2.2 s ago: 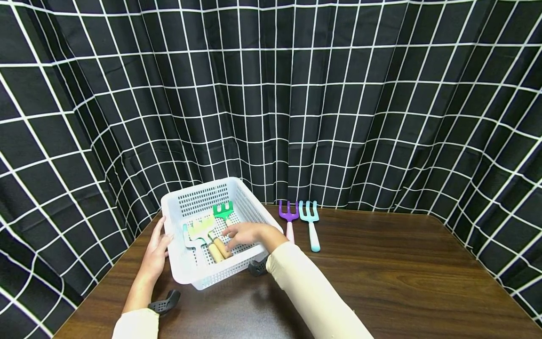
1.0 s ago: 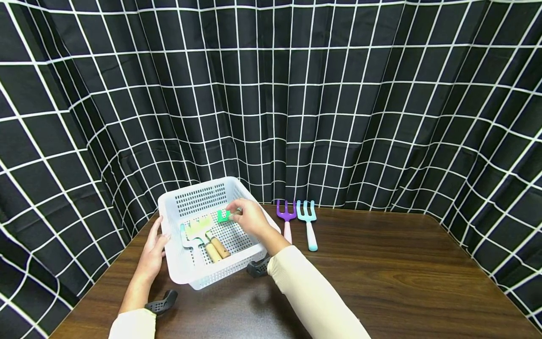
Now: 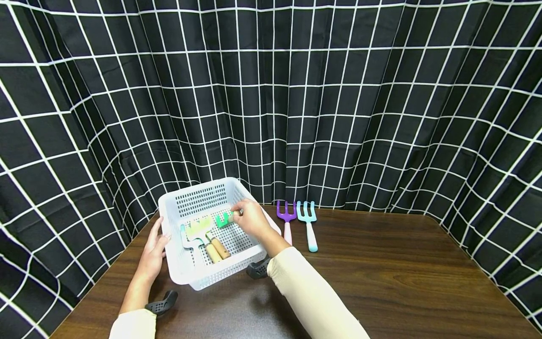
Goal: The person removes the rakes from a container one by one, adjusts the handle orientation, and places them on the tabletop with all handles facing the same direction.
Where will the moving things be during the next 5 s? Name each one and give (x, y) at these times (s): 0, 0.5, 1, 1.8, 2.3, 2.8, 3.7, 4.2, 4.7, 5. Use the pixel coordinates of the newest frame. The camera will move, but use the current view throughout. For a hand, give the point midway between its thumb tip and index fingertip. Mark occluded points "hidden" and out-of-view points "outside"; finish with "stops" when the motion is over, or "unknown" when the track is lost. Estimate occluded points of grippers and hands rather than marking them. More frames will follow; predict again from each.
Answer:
dark green rake with pale wooden handle: (230, 218) (233, 217) (241, 209) (262, 213) (274, 214) (290, 212) (324, 216) (334, 219) stops
right hand: (239, 214) (243, 204) (255, 196) (288, 206) (305, 207) (321, 208) (346, 214) (351, 217) (349, 227) (343, 233)

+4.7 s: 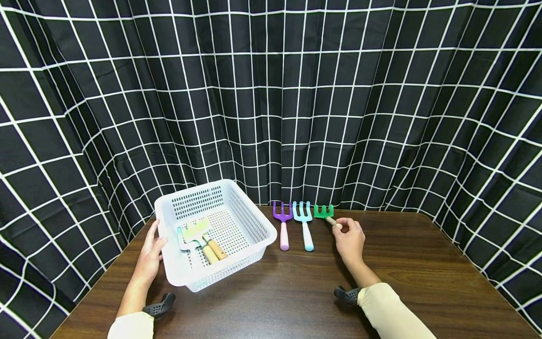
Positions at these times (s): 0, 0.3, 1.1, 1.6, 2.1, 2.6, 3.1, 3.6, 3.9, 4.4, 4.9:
right hand: (343, 225) (338, 232) (335, 241) (335, 236) (324, 226) (308, 220) (288, 217) (262, 217) (249, 217) (231, 222) (220, 231)

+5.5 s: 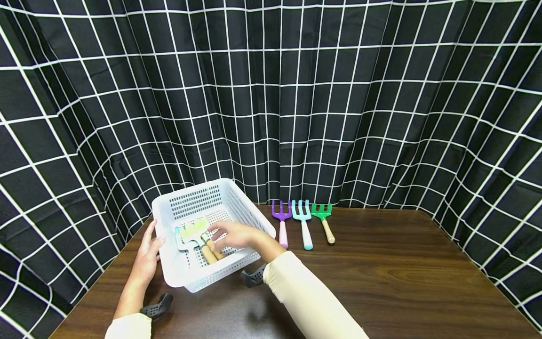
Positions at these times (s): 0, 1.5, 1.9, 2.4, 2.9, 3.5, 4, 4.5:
lime green rake with brown wooden handle: (207, 239) (210, 237) (211, 227) (215, 225) (218, 223) (228, 219) (237, 212) (245, 201)
right hand: (215, 240) (222, 248) (221, 235) (225, 222) (230, 216) (237, 211) (249, 203) (265, 195)

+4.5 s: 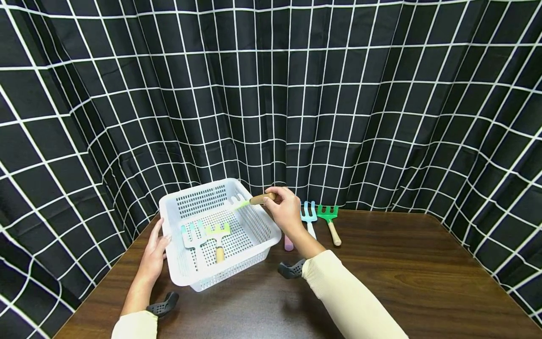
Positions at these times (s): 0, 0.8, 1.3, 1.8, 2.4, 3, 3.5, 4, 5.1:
lime green rake with brown wooden handle: (251, 202) (280, 202) (302, 205) (321, 211) (345, 220) (359, 226) (363, 226) (359, 226) (358, 227)
right hand: (271, 195) (305, 204) (327, 208) (346, 214) (367, 224) (378, 231) (380, 233) (377, 238) (372, 242)

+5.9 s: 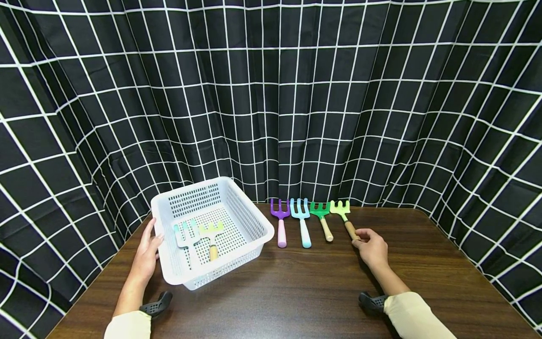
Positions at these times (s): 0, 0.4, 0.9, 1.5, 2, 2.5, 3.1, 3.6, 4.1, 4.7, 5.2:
right hand: (361, 238) (359, 231) (343, 222) (312, 219) (287, 223) (269, 223) (253, 227) (240, 231) (226, 237) (217, 241) (215, 249)

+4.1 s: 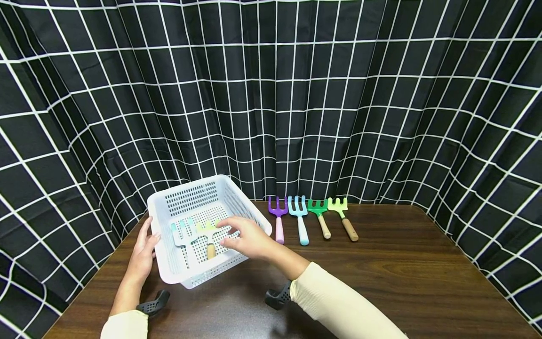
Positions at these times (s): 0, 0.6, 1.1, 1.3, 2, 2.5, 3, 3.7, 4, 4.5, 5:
lime green rake with light wooden handle: (210, 242) (210, 242) (210, 242) (210, 242) (210, 242) (210, 240) (208, 231) (213, 226) (215, 225) (220, 223) (225, 225)
right hand: (223, 236) (214, 240) (212, 248) (211, 248) (206, 256) (211, 251) (214, 235) (221, 217) (223, 214) (228, 204) (241, 211)

